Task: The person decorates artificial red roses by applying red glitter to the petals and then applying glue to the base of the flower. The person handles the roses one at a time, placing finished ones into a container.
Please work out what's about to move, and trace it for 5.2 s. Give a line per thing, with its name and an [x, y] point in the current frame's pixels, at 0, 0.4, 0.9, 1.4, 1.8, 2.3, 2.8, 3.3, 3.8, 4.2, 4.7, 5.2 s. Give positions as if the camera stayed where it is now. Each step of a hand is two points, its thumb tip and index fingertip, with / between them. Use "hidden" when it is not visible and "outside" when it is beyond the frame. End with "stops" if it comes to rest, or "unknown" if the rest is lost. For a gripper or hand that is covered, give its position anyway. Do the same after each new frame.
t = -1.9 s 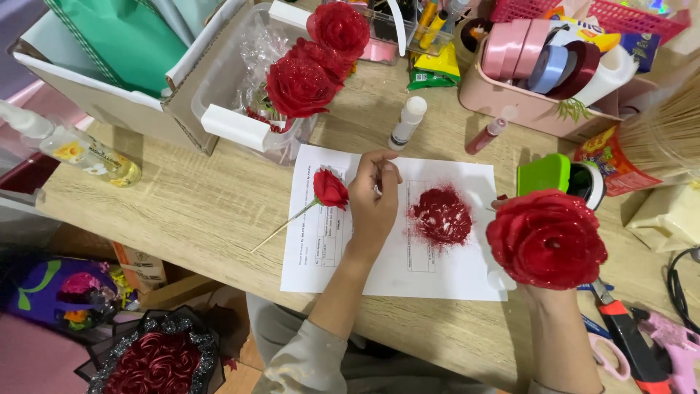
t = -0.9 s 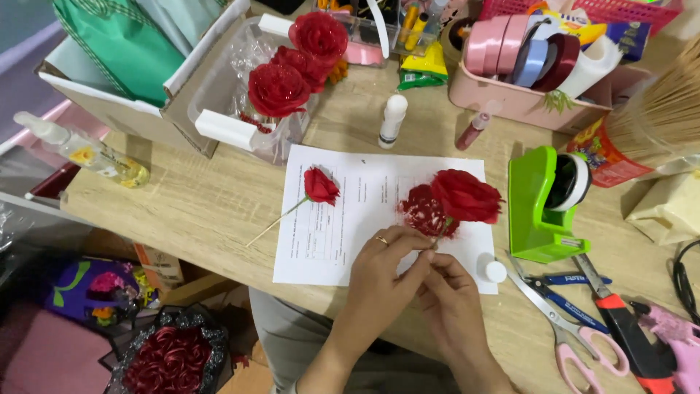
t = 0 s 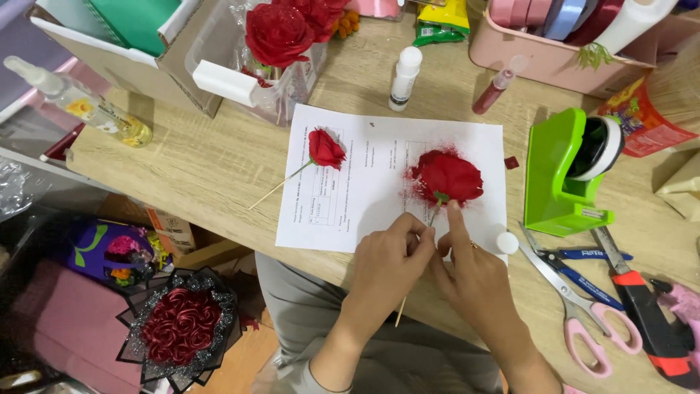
right hand: [435, 249]/[453, 208] [432, 246]/[437, 210] [437, 246]/[437, 207] [440, 244]/[444, 205] [436, 245]/[444, 205] [435, 252]/[446, 207] [439, 245]/[433, 208] [435, 246]/[437, 207] [433, 248]/[432, 210] [434, 248]/[432, 208] [435, 247]/[441, 200] [433, 248]/[436, 205]

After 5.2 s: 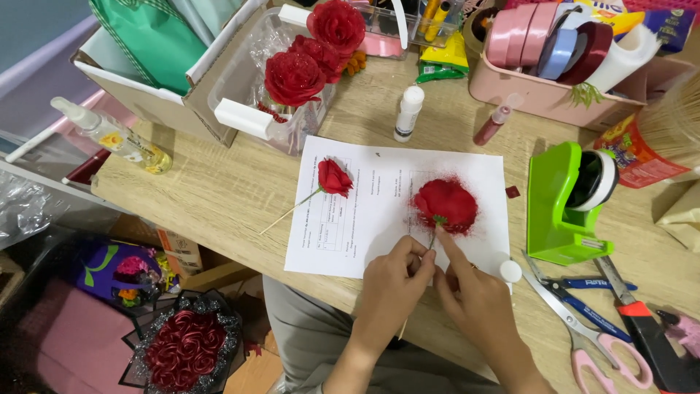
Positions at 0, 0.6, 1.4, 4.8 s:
large red artificial rose: [445, 204] [441, 203] [441, 203] [257, 83]
left hand: [433, 256]/[427, 268] [428, 255]/[422, 269] [429, 255]/[424, 268] [272, 114]/[268, 117]

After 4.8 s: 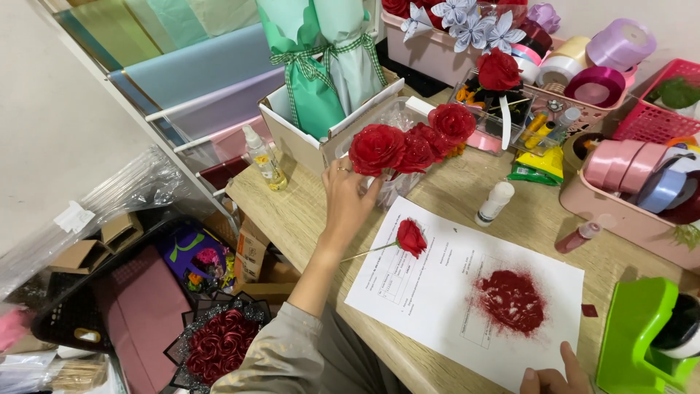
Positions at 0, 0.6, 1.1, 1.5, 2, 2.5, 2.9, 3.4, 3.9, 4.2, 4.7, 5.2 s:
small red artificial rose: [410, 238] [410, 238] [410, 238] [410, 238] [410, 238] [411, 244] [414, 283] [416, 311] outside outside outside outside
white glue stick: [494, 204] [494, 204] [494, 204] [494, 204] [494, 204] [494, 204] [494, 204] [515, 208] outside outside outside outside
left hand: [384, 176]/[378, 177] [383, 178]/[379, 172] [388, 226]/[379, 212] [424, 258]/[415, 233] [391, 260]/[390, 242] [386, 255]/[391, 254] [399, 307]/[412, 309] [400, 330]/[410, 317] outside outside outside outside

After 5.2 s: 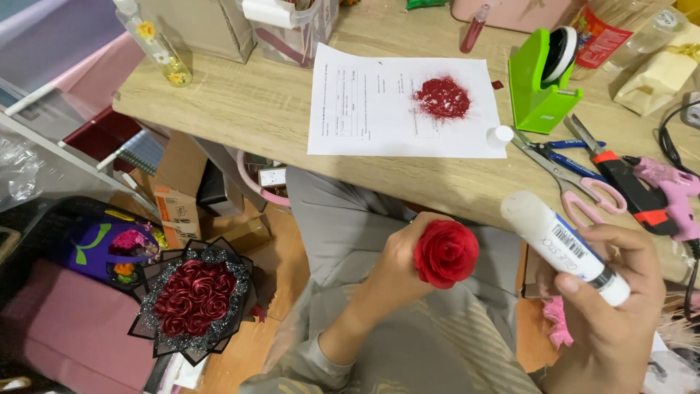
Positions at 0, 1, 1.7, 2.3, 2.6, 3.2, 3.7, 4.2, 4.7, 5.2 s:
small red artificial rose: [445, 254] [458, 270] [461, 268] [463, 277] [467, 281] [460, 271] [479, 292] [470, 272] [465, 267] [467, 278]
white glue stick: [565, 250] [542, 329] [570, 345] [570, 322] [583, 307] [566, 312] [564, 296] [555, 331] [526, 317] [541, 303]
left hand: [458, 268]/[454, 231] [466, 274]/[461, 248] [473, 281]/[465, 247] [480, 291]/[469, 258] [478, 303]/[473, 264] [476, 287]/[467, 252] [477, 304]/[494, 266] [474, 289]/[475, 263] [468, 280]/[465, 263] [486, 299]/[477, 263]
right hand: [561, 277]/[586, 240] [529, 316]/[543, 307] [571, 354]/[572, 331] [555, 310]/[569, 301] [573, 290]/[595, 286] [552, 293]/[569, 293] [550, 284]/[575, 278] [551, 329]/[562, 311] [514, 315]/[531, 298] [531, 296]/[549, 281]

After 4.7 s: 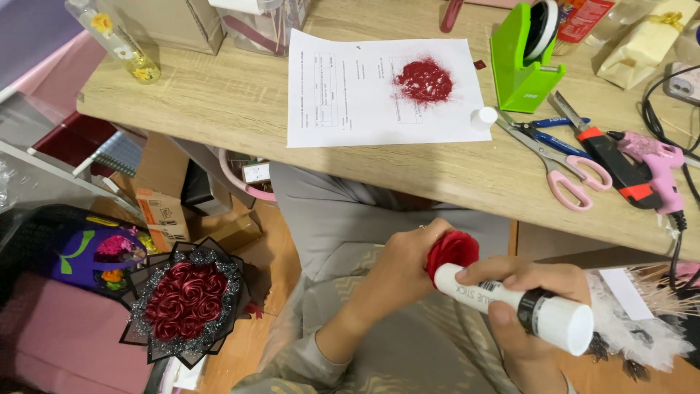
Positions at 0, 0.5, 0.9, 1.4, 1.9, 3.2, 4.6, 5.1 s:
small red artificial rose: [452, 256] [453, 267] [452, 260] [447, 259] [445, 257] [448, 257] [450, 272] [451, 265]
white glue stick: [512, 305] [526, 290] [561, 287] [536, 291] [528, 288] [513, 311] [525, 277] [498, 288]
left hand: [455, 269]/[451, 252] [473, 287]/[463, 252] [459, 281]/[453, 244] [460, 274]/[451, 245] [462, 272]/[450, 247] [455, 269]/[450, 252] [456, 279]/[455, 256] [459, 284]/[443, 266]
right hand: [499, 304]/[516, 285] [516, 284]/[534, 267] [542, 271]/[562, 266] [514, 278]/[534, 266] [511, 282]/[529, 266] [495, 308]/[510, 287] [510, 270]/[531, 255] [480, 290]/[497, 268]

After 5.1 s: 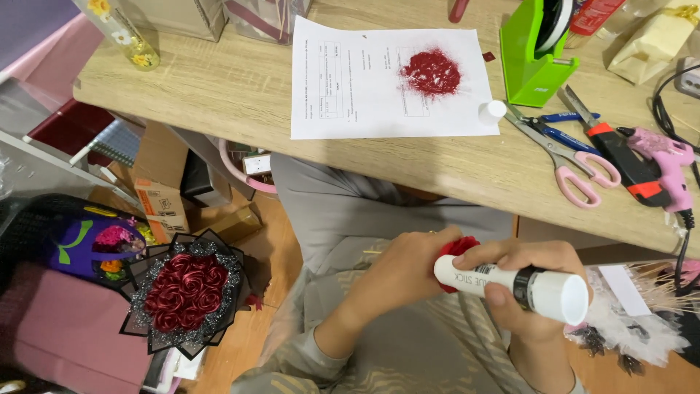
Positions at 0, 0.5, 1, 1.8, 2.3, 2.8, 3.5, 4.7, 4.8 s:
white glue stick: [509, 286] [524, 263] [508, 281] [514, 282] [541, 285] [496, 287] [497, 293] [495, 274] [497, 272]
left hand: [465, 280]/[450, 262] [458, 275]/[471, 250] [470, 284]/[464, 254] [467, 287]/[459, 259] [450, 265]/[446, 250] [461, 270]/[459, 253] [459, 269]/[454, 252] [460, 274]/[455, 252] [461, 273]/[460, 250]
right hand: [490, 287]/[508, 265] [511, 254]/[531, 244] [490, 276]/[506, 260] [501, 280]/[515, 262] [526, 284]/[540, 263] [477, 291]/[492, 267] [472, 289]/[489, 272] [472, 274]/[492, 255] [474, 268]/[491, 251]

